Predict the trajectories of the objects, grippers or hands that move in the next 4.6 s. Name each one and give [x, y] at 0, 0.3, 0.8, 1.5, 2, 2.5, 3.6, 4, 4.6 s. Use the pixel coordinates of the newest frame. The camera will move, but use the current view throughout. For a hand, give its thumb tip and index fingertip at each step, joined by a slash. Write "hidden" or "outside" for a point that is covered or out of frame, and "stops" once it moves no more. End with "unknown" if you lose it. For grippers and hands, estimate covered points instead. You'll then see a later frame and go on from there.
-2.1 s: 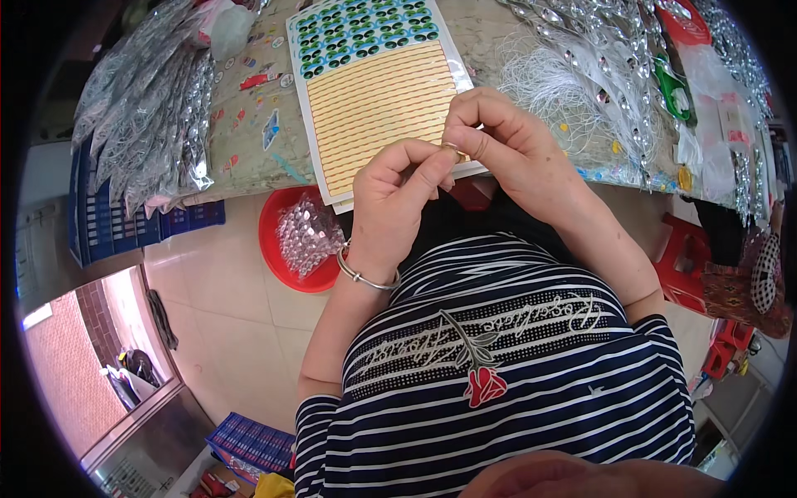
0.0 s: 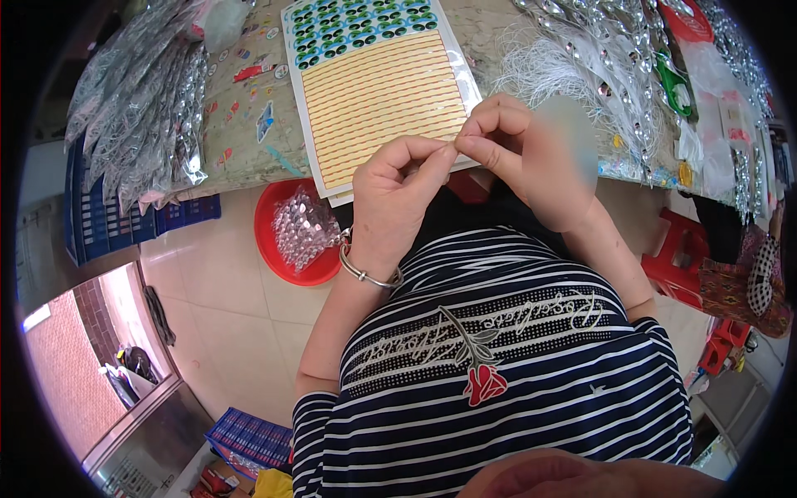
silver spiral rod: [347, 234] [340, 243] [341, 243] [341, 78] [368, 54] [365, 58] [350, 91] [348, 72] [348, 72]
thin white string: [453, 142] [474, 133] [451, 189] hidden hidden hidden hidden hidden hidden
left hand: [446, 155]/[447, 153] [445, 164]/[449, 159] [443, 211]/[452, 190] [350, 92]/[336, 66] [365, 97]/[359, 66] [364, 95]/[355, 64] [344, 46]/[323, 25] [291, 12]/[294, 8] [272, 19]/[275, 13]
right hand: [467, 145]/[467, 143] [495, 103]/[486, 110] [536, 44]/[532, 55] outside outside outside outside outside outside

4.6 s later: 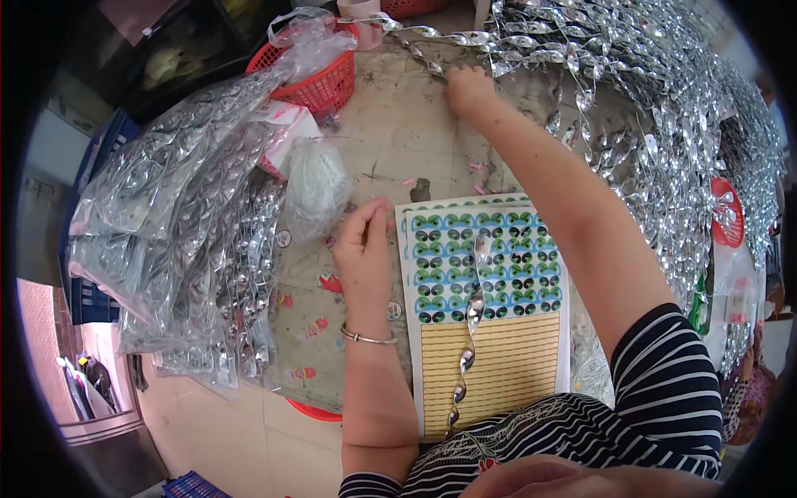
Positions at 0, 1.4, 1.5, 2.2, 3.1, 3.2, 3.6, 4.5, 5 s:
silver spiral rod: [420, 55] [662, 84] [679, 95] [707, 227] hidden hidden hidden hidden hidden
silver spiral rod: hidden hidden hidden hidden [490, 42] [495, 42] [490, 34] [679, 158] hidden
right hand: [450, 88]/[454, 74] [673, 96]/[673, 94] [689, 104]/[686, 100] [689, 241]/[685, 242] [491, 87]/[492, 56] [476, 80]/[480, 59] [474, 47]/[477, 58] [673, 219]/[666, 235] [694, 240]/[715, 219]

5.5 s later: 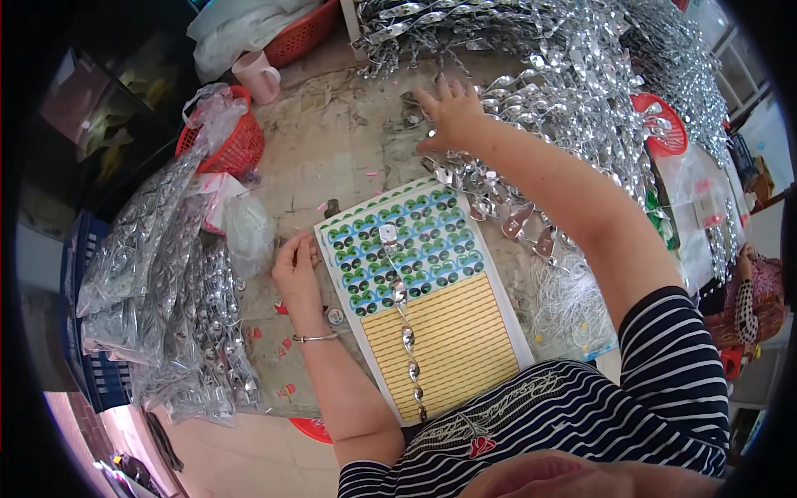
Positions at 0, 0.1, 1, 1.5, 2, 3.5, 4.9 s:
silver spiral rod: [441, 62] [441, 62] [437, 79] [435, 56] [445, 53] hidden hidden
bunch of silver spiral rods: [517, 137] [516, 139] [518, 173] [518, 173] [518, 173] [562, 153] [652, 314]
left hand: [303, 242]/[305, 233] [304, 242]/[305, 234] [304, 243]/[306, 234] [307, 245]/[308, 236] [308, 243]/[309, 234] [304, 240]/[305, 234] [306, 347]/[299, 325]
right hand: [423, 142]/[419, 88] [429, 139]/[425, 97] [435, 84]/[452, 66] [432, 75]/[436, 85] [461, 73]/[461, 83] [516, 149]/[505, 117] [601, 211]/[600, 214]

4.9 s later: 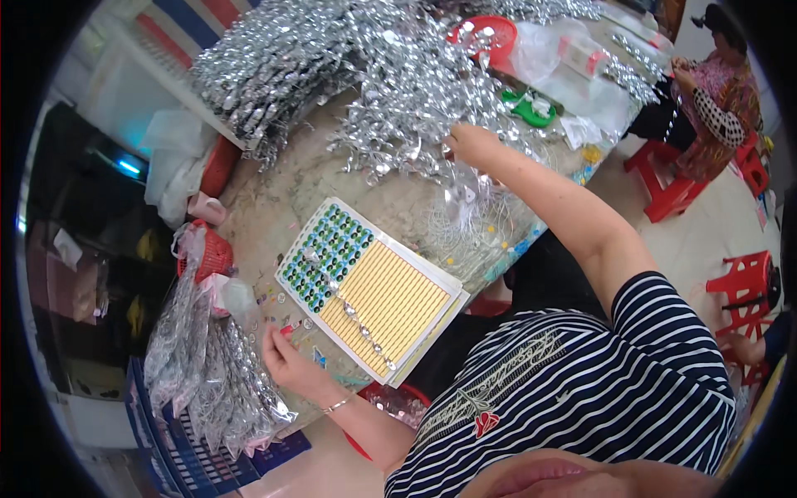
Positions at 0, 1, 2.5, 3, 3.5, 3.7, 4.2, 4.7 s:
silver spiral rod: hidden hidden [410, 291] [420, 306] [432, 300] [415, 306] [438, 294] [443, 282]
thin white string: hidden hidden hidden [460, 238] [477, 276] [473, 272] [476, 291] [465, 273]
left hand: [274, 337]/[269, 327] [384, 328]/[383, 318] [415, 306]/[416, 288] [437, 305]/[433, 292] [457, 295]/[460, 299] [440, 299]/[444, 307] [457, 293]/[451, 274] [448, 296]/[439, 272]
right hand: [444, 141]/[454, 143] outside [461, 252]/[460, 242] [462, 234]/[464, 230] [490, 263]/[491, 264] [507, 237]/[505, 244] [490, 284]/[492, 284] [473, 270]/[472, 265]

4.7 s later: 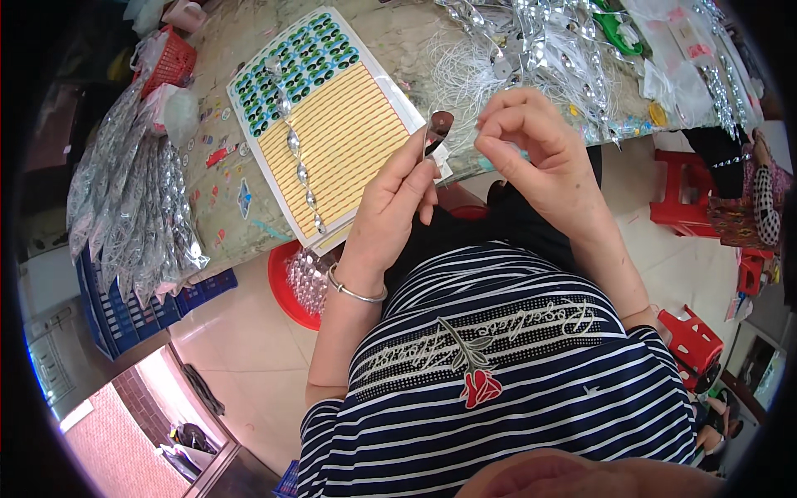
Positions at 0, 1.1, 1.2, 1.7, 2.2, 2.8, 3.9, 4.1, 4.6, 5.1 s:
silver spiral rod: [430, 144] [434, 140] [436, 140] [435, 143] [450, 147] [465, 176] [413, 207] [398, 227] hidden hidden
thin white string: [468, 144] [469, 115] [472, 115] [466, 122] [463, 128] [466, 151] [450, 189] [467, 189] [464, 151] [455, 149]
left hand: [429, 166]/[429, 130] [431, 166]/[428, 130] [432, 165]/[430, 131] [431, 166]/[431, 134] [446, 174]/[444, 133] [453, 192]/[468, 153] [412, 188]/[419, 182] [397, 208]/[405, 206] [447, 169]/[457, 167] [434, 175]/[446, 173]
right hand: [482, 147]/[483, 137] [492, 122]/[499, 119] [494, 121]/[500, 117] [485, 128]/[491, 125] [474, 135]/[480, 132] [479, 154]/[482, 141] [481, 185]/[478, 177] [544, 164]/[542, 163] [487, 153]/[482, 144] [474, 129]/[466, 132]

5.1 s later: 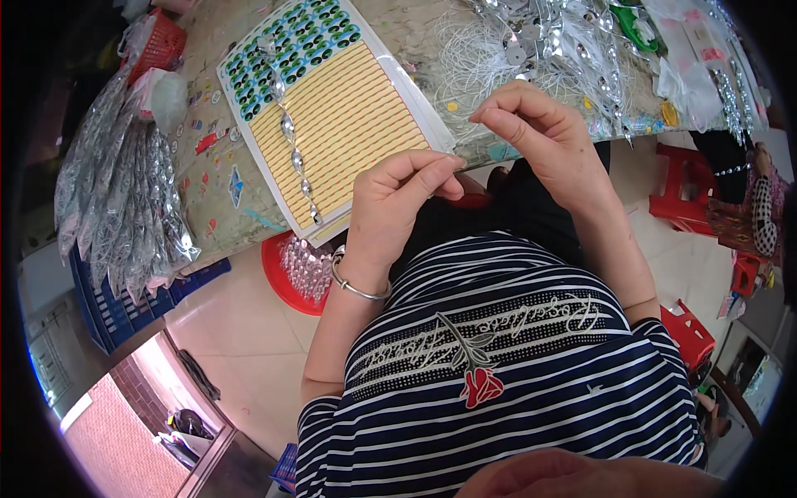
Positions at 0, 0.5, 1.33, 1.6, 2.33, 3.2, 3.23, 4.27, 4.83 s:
thin white string: [468, 139] [462, 146] [451, 147] [458, 145] [452, 166] [461, 195] [460, 188] [467, 152] [470, 161]
left hand: [443, 167]/[456, 164] [432, 167]/[442, 161] [411, 164]/[422, 156] [418, 160]/[428, 155] [435, 188]/[446, 180] [453, 214]/[465, 205] [453, 211]/[464, 200] [457, 169]/[461, 164] [458, 175]/[466, 170]
right hand: [491, 119]/[481, 122] [488, 115]/[465, 117] [499, 131]/[467, 126] [501, 123]/[472, 120] [470, 152]/[450, 153] [473, 181]/[457, 180] [474, 179]/[459, 180] [481, 137]/[462, 141] [483, 149]/[472, 155]

